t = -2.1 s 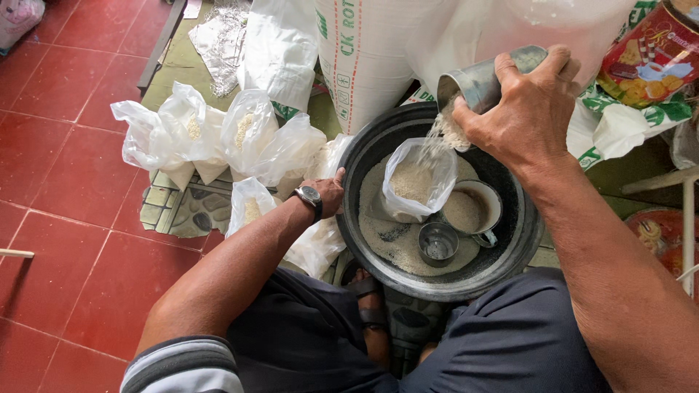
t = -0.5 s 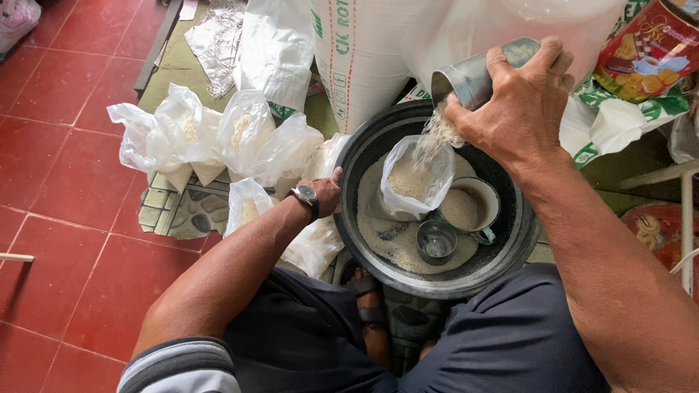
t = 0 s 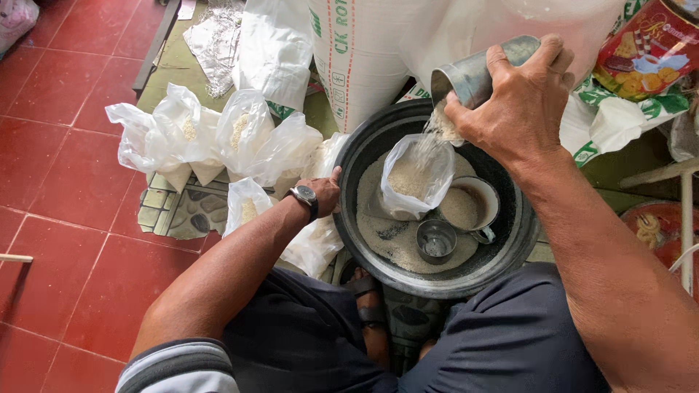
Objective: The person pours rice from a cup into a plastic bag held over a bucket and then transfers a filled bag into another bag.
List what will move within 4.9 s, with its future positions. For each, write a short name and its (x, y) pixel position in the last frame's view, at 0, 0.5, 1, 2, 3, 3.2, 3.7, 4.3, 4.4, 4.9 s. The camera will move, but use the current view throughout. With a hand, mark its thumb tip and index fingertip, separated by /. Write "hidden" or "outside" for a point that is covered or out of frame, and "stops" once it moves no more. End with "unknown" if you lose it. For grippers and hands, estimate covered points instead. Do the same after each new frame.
right hand: (450, 98)/(496, 60) (451, 98)/(497, 60) (450, 97)/(496, 55) (450, 97)/(496, 51) (449, 98)/(495, 46) stops

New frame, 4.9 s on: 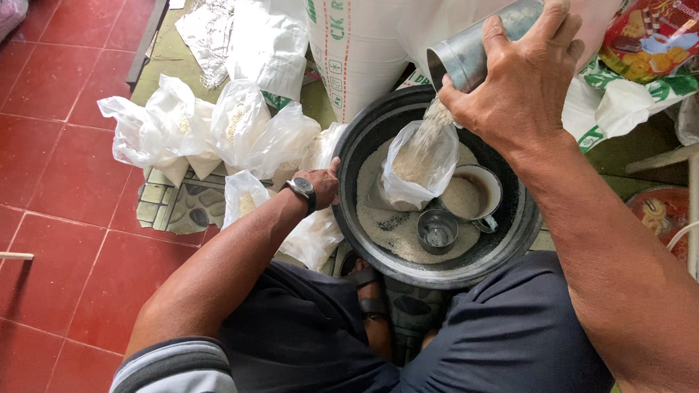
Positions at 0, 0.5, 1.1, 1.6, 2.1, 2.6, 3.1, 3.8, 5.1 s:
large metal measuring cup: (481, 46) (481, 47) (479, 46) (478, 47) (478, 47) (477, 48) (477, 49) (471, 50) (499, 55)
right hand: (447, 82)/(495, 24) (448, 82)/(495, 24) (447, 79)/(493, 31) (447, 80)/(495, 21) (449, 79)/(493, 24) (448, 80)/(491, 25) (448, 79)/(491, 23) (441, 79)/(483, 17) (473, 83)/(516, 15)

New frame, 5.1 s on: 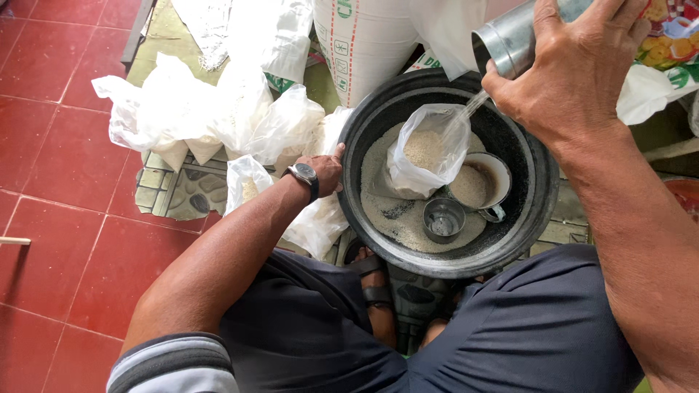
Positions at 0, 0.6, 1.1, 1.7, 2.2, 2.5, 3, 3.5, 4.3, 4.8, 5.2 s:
large metal measuring cup: (524, 33) (510, 37) (504, 31) (504, 35) (511, 83) (434, 224) (382, 208) (401, 213) stops
clear plastic bag of rice: (427, 152) (427, 152) (427, 152) (427, 152) (427, 152) (427, 152) (427, 152) (421, 146) (418, 144) (423, 139) (419, 138)
left hand: (341, 186)/(341, 143) (341, 188)/(341, 144) (340, 188)/(341, 144) (341, 186)/(341, 143) (356, 151)/(356, 120) (400, 181)/(412, 139) (405, 170)/(404, 169) (378, 161)/(373, 164) (381, 168)/(375, 173) (396, 157)/(385, 158) (397, 125)/(377, 114)
right hand: (493, 64)/outside (480, 70)/(530, 4) (470, 65)/outside (474, 71)/(528, 1) (482, 95)/(544, 58) (429, 217)/(461, 195) (398, 202)/(409, 200) (397, 198)/(414, 215) (445, 134)/(440, 151) (453, 130)/(447, 146) (445, 137)/(440, 162)

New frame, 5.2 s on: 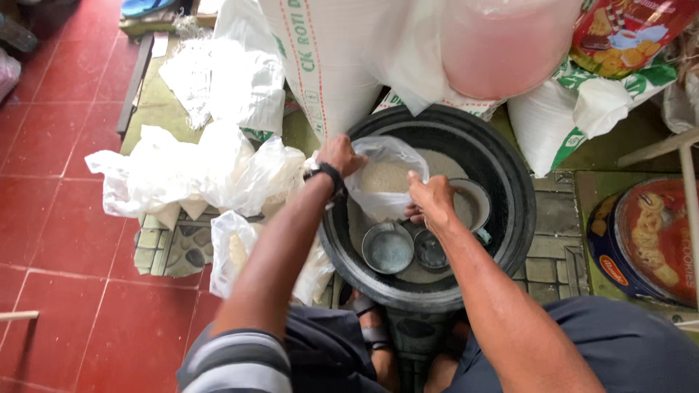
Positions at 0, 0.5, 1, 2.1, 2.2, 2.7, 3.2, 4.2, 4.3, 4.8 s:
clear plastic bag of rice: (386, 178) (397, 195) (397, 197) (414, 149) (426, 148) (451, 144) (451, 147) (447, 151) stops
left hand: (369, 165)/(349, 156) (392, 177)/(392, 183) (401, 185)/(388, 189) (424, 109)/(409, 118) (445, 99)/(423, 111) (487, 66)/(459, 74) (462, 94)/(433, 98) (493, 73)/(467, 81) (488, 76)/(460, 85) (481, 79)/(452, 88)
right hand: (412, 172)/(414, 196) (403, 167)/(398, 185) (400, 152)/(391, 178) (478, 140)/(455, 148) (485, 136)/(457, 133) (450, 164)/(417, 150) (492, 156)/(449, 134) (471, 161)/(451, 141) (474, 161)/(452, 141) (485, 163)/(449, 142)

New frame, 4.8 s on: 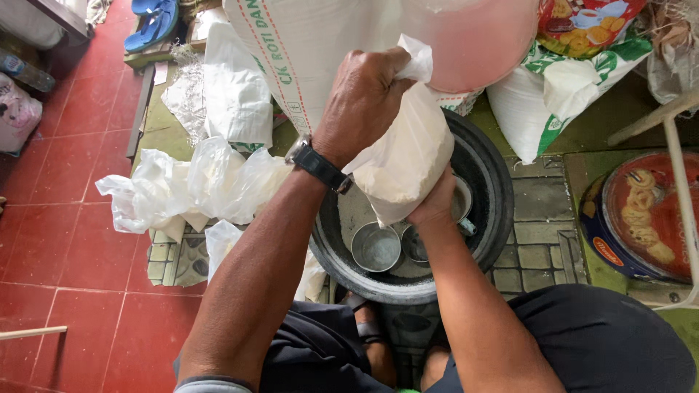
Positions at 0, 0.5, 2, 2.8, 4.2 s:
clear plastic bag of rice: (405, 148) (399, 155) (298, 168) (111, 295) (182, 268)
left hand: (417, 75)/(388, 86) (405, 82)/(381, 94) (250, 110)/(235, 122) (53, 254)/(56, 259) (316, 194)/(319, 192)
right hand: (452, 154)/(420, 136) (454, 151)/(415, 132) (339, 198)/(325, 206) (388, 167)/(384, 177) (442, 129)/(441, 138)

